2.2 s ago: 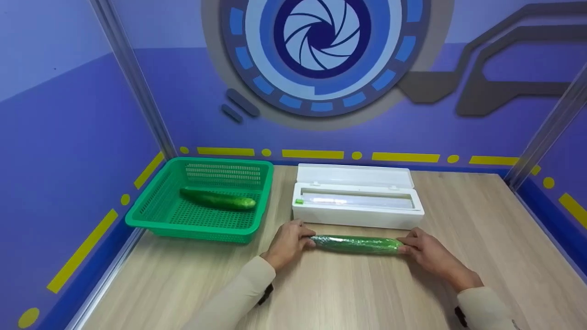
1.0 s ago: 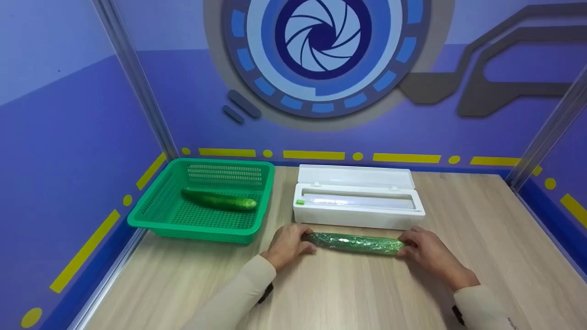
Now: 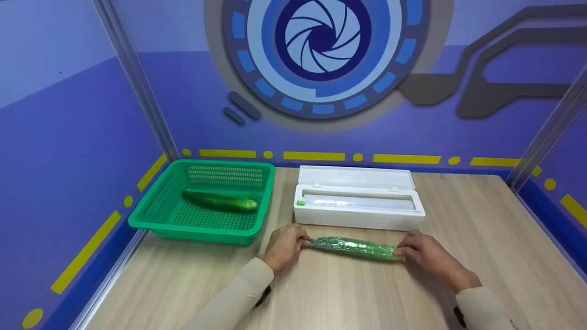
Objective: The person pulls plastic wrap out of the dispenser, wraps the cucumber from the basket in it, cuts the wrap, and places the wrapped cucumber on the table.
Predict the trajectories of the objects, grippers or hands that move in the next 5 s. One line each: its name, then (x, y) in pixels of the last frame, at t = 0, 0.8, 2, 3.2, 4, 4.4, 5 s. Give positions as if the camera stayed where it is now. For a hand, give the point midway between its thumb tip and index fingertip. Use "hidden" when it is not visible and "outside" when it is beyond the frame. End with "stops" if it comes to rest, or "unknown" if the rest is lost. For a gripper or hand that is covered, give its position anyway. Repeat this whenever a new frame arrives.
plastic-wrapped cucumber: (355, 247) (356, 244) (361, 245) (400, 247) (422, 248) (441, 248) (463, 249)
left hand: (312, 244) (313, 246) (320, 249) (358, 252) (376, 252) (393, 252) (412, 252)
right hand: (397, 253) (399, 259) (405, 252) (444, 252) (467, 254) (484, 252) (510, 252)

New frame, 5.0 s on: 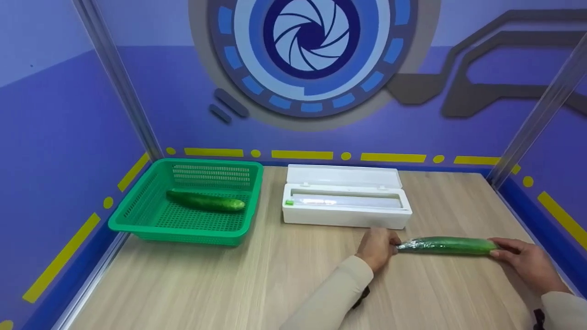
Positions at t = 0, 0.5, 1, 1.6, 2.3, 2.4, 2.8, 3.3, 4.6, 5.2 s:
plastic-wrapped cucumber: (448, 246) (462, 247) (467, 247) (468, 243) stops
left hand: (399, 250) (411, 250) (418, 251) (417, 250) (366, 218) (355, 212) (322, 205) (308, 205) (310, 193) (308, 190)
right hand: (492, 248) (509, 250) (516, 250) (517, 240) (447, 213) (437, 212) (407, 207) (397, 209) (395, 201) (405, 194)

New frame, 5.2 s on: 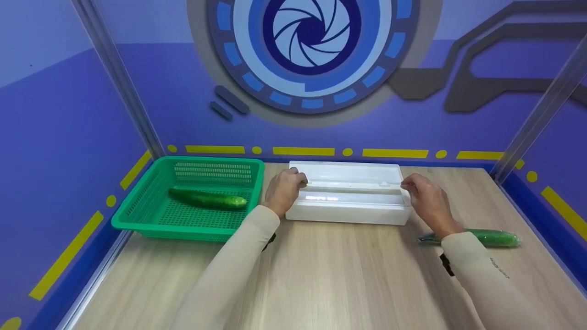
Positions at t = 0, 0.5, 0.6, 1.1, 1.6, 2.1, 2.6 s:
clear plastic wrap sheet: (353, 189) (354, 185) (354, 184) (355, 177) (358, 170) (358, 175) (362, 188)
left hand: (309, 186) (309, 177) (309, 175) (308, 162) (308, 151) (309, 157) (312, 175)
right hand: (407, 189) (413, 179) (415, 177) (421, 166) (432, 153) (438, 163) (446, 182)

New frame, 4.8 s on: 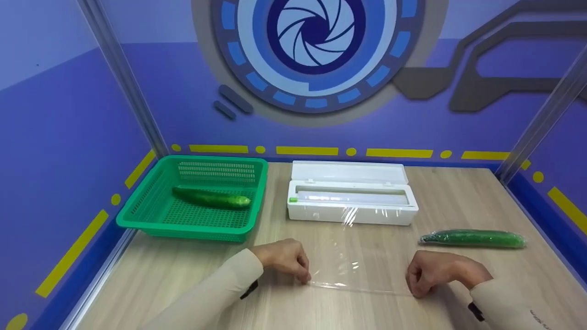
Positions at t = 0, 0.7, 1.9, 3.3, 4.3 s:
left hand: (309, 282) (312, 280) (311, 282) (306, 287) (289, 228)
right hand: (419, 296) (415, 295) (402, 270) (407, 277) (406, 277)

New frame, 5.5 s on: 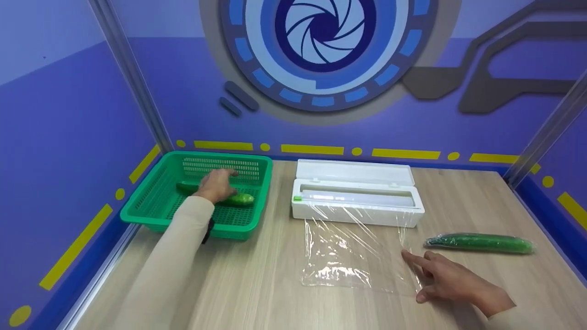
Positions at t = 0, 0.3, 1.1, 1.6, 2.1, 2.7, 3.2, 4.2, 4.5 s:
bare green cucumber: (215, 194) (215, 194) (210, 201) (207, 205) (209, 196) (212, 186) (236, 184) (312, 213) (334, 225)
left hand: (242, 186) (236, 194) (228, 205) (229, 207) (236, 194) (244, 184) (265, 184) (341, 218) (362, 231)

